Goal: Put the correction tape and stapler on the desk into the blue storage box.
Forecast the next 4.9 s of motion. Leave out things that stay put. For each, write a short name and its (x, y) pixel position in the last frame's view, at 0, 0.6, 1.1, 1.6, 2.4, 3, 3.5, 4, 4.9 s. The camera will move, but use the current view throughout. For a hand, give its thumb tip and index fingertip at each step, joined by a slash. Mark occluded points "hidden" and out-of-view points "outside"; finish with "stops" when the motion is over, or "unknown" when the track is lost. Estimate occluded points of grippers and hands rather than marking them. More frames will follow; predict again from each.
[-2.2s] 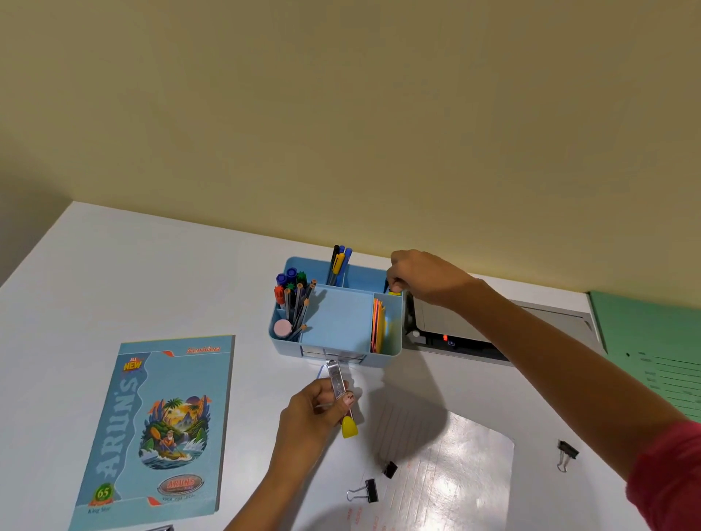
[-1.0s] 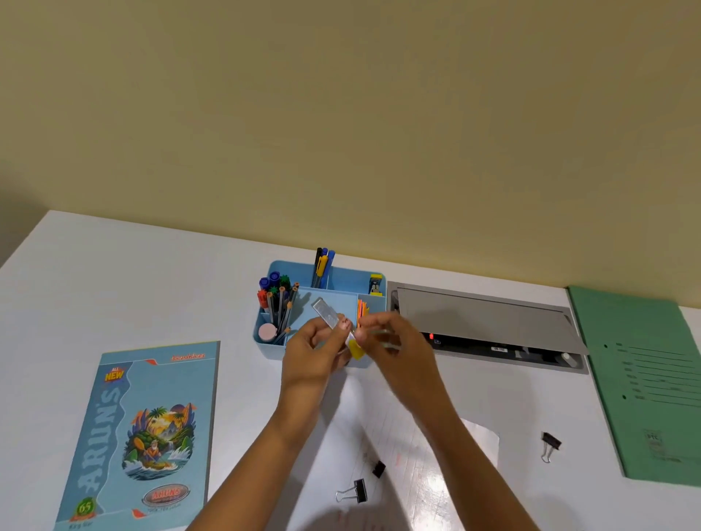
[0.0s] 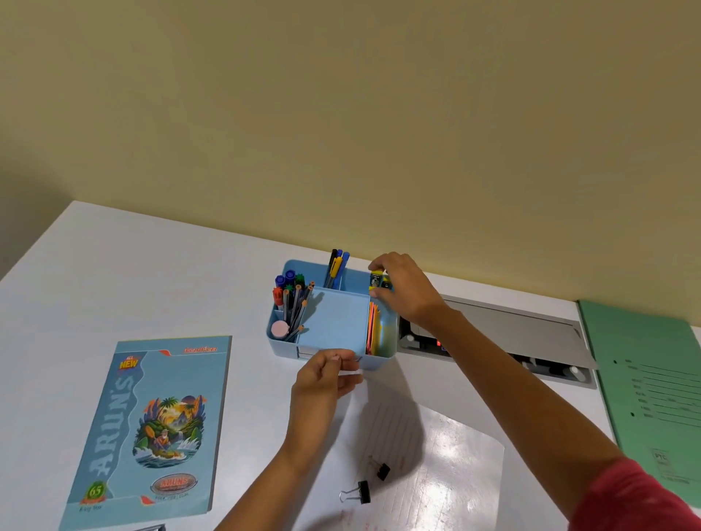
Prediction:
yellow and silver stapler: (151, 528) (151, 528) (151, 528) (151, 528) outside outside (285, 489) (378, 288) (371, 287)
left hand: (334, 357)/(353, 356) (333, 363)/(351, 359) (330, 360)/(349, 354) (315, 383)/(333, 377) outside outside/(167, 525) (272, 460)/(281, 468) (356, 382)/(337, 342) (342, 367)/(333, 337)
right hand: (371, 290)/(372, 266) (374, 291)/(376, 286) (379, 292)/(376, 288) (382, 297)/(373, 285) (228, 493)/(216, 489) outside/(229, 509) (323, 446)/(332, 423) (383, 283)/(387, 256) (360, 292)/(361, 289)

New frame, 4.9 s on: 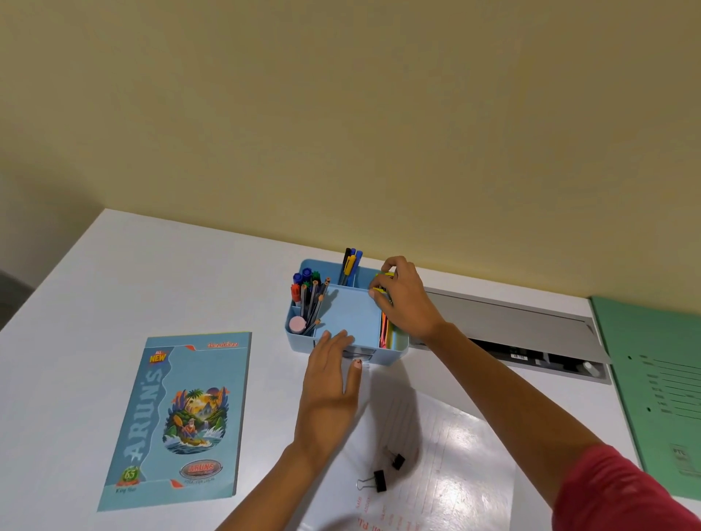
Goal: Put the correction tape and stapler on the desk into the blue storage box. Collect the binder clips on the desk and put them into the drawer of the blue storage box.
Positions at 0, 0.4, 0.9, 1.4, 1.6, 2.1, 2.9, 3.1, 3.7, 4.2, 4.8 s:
black binder clip: (379, 481) (379, 481) (379, 481) (379, 481) (379, 481) (379, 481) (379, 481) (379, 479) (367, 494) (344, 500) (340, 504)
small black binder clip: (398, 461) (398, 461) (398, 461) (398, 461) (398, 461) hidden hidden hidden hidden hidden (380, 487)
left hand: (357, 359)/(348, 331) (357, 359)/(349, 331) (356, 357)/(349, 331) (351, 361)/(348, 335) (339, 364)/(345, 344) (317, 374)/(319, 349) (335, 413)/(334, 381) (334, 444)/(345, 421) (347, 467)/(369, 486) (341, 499)/(359, 496) (331, 473)/(350, 490)
right hand: (373, 288)/(374, 286) (373, 288)/(373, 283) (375, 287)/(374, 283) (374, 284)/(375, 275) (387, 284)/(384, 277) (357, 391)/(351, 382) (372, 460)/(380, 446) (367, 486)/(377, 468) (367, 507)/(369, 488) (393, 473)/(385, 438) (384, 493)/(375, 482)

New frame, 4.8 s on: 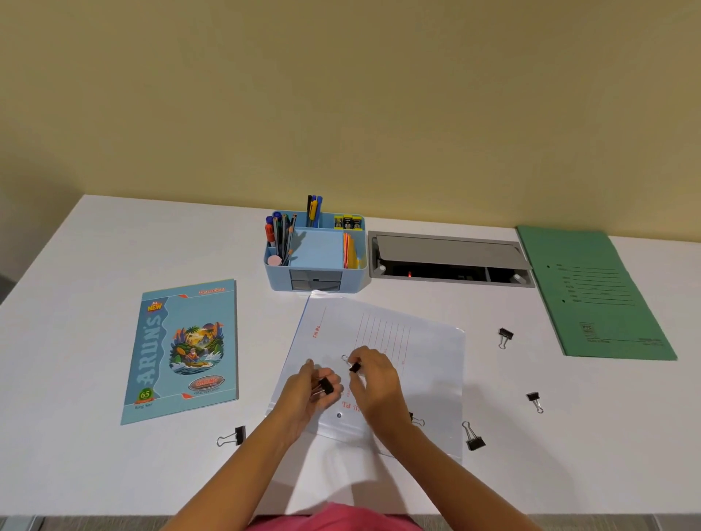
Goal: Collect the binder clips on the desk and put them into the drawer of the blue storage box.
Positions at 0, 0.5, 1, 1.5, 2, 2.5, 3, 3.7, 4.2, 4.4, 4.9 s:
black binder clip: (325, 385) (333, 389) (343, 399) hidden hidden hidden hidden hidden hidden hidden hidden
black binder clip: (413, 418) (413, 418) (403, 416) (360, 399) hidden hidden hidden hidden hidden hidden hidden
large black binder clip: (474, 442) (474, 442) (474, 442) (474, 442) (468, 431) (435, 417) (398, 400) hidden hidden hidden hidden
small black binder clip: (533, 397) (533, 397) (533, 397) (533, 397) (533, 397) (533, 397) (533, 397) (527, 396) (474, 379) (412, 390) hidden
left hand: (315, 363)/(332, 372) (336, 383)/(349, 385) (352, 393)/(359, 391) (365, 389)/(376, 389) (375, 399)/(390, 404) (383, 392)/(401, 401) (396, 382)/(411, 395) (403, 380)/(415, 392) (406, 378)/(419, 389) (409, 378)/(421, 388) (412, 386)/(426, 391)
right hand: (358, 369)/(351, 362) (369, 385)/(358, 377) (401, 416)/(397, 406) (371, 391)/(363, 385) (476, 439)/(469, 420) (470, 418)/(467, 414) (407, 400)/(400, 393) (538, 417)/(529, 404) (477, 390)/(475, 378) (429, 393)/(421, 380) (473, 368)/(461, 352)

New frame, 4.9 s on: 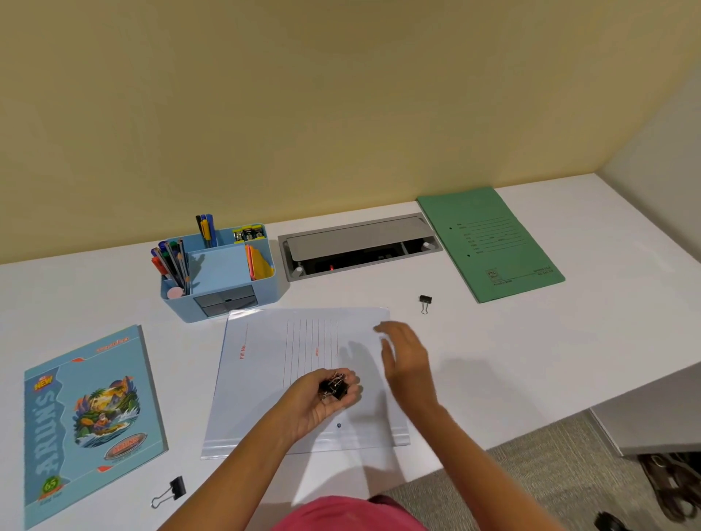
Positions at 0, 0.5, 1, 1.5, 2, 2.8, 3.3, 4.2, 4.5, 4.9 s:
black binder clip: (425, 300) (420, 300) (385, 307) (291, 381) hidden hidden hidden hidden hidden hidden
black binder clip: (176, 487) (176, 487) (176, 487) (176, 487) (176, 487) (161, 477) (172, 438) hidden hidden hidden
left hand: (341, 377)/(354, 377) (332, 367)/(342, 368) (321, 356)/(333, 356) (293, 366)/(304, 364) (210, 421)/(205, 415) (174, 501)/(178, 503) (160, 424)/(168, 414) (231, 316)/(236, 319) (229, 308)/(231, 303) (226, 301)/(231, 302)
right hand: (391, 341)/(378, 330) (426, 310)/(421, 289) (388, 315)/(383, 306) (294, 374)/(284, 374) (182, 414)/(174, 418) (180, 476)/(162, 471) (171, 428)/(163, 432) (250, 362)/(247, 366) (264, 349)/(263, 352) (266, 342)/(263, 345)

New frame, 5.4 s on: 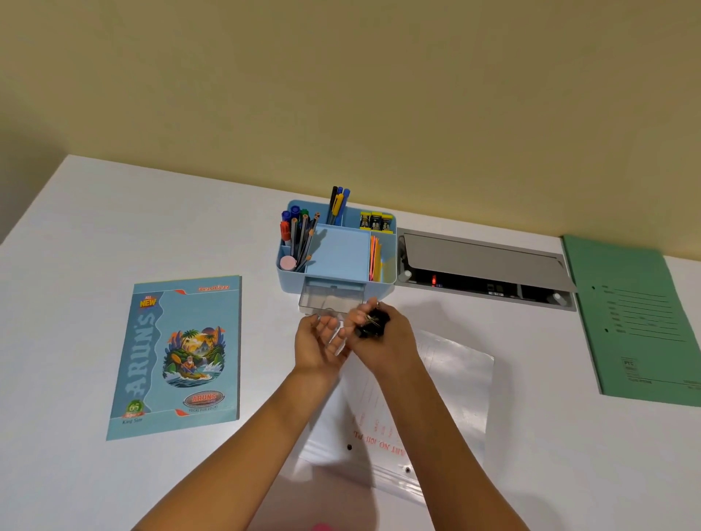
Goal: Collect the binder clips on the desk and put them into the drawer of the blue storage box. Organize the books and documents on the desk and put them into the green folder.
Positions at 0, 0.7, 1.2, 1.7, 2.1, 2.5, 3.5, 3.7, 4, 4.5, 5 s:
blue storage box: (338, 253) (338, 253) (338, 253) (338, 253) (338, 253) (338, 253) (293, 222) (266, 205) (225, 191) (202, 189) (200, 188)
small translucent drawer: (331, 299) (326, 299) (331, 295) (333, 286) (333, 286) (194, 216) stops
left hand: (325, 316)/(334, 317) (323, 318)/(334, 316) (327, 307)/(337, 310) (332, 297)/(341, 286) (329, 300)/(333, 286) (267, 260)/(261, 249) (231, 225)/(242, 223) (202, 204)/(214, 203) (159, 189)/(173, 189) (137, 187)/(151, 184) (146, 187)/(120, 187)
right hand: (364, 306)/(366, 304) (318, 294)/(335, 295) (362, 298)/(359, 284) (350, 293)/(377, 272) (361, 286)/(375, 276) (402, 261)/(415, 254) unknown

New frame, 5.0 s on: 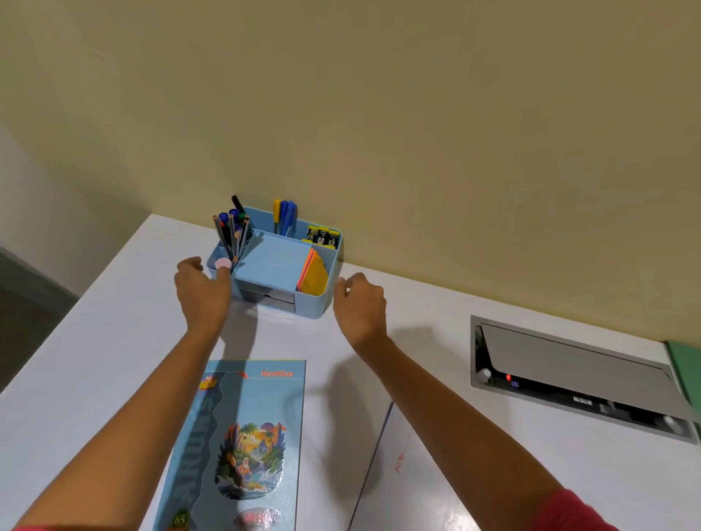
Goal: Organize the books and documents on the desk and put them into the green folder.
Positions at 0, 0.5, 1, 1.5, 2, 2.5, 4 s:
blue illustrated notebook: (237, 454) (237, 454) (236, 465) (272, 447) (373, 364) (378, 330) (383, 345)
left hand: (225, 263)/(199, 260) (247, 402)/(227, 380) (219, 501)/(165, 498) (225, 477)/(211, 467) (334, 380)/(319, 362) (348, 345)/(330, 332) (396, 521)/(382, 487)
right hand: (344, 275)/(352, 282) (357, 435)/(349, 438) (301, 528)/outside (303, 495)/(311, 504) (403, 407)/(421, 401) (409, 365)/(419, 357) outside

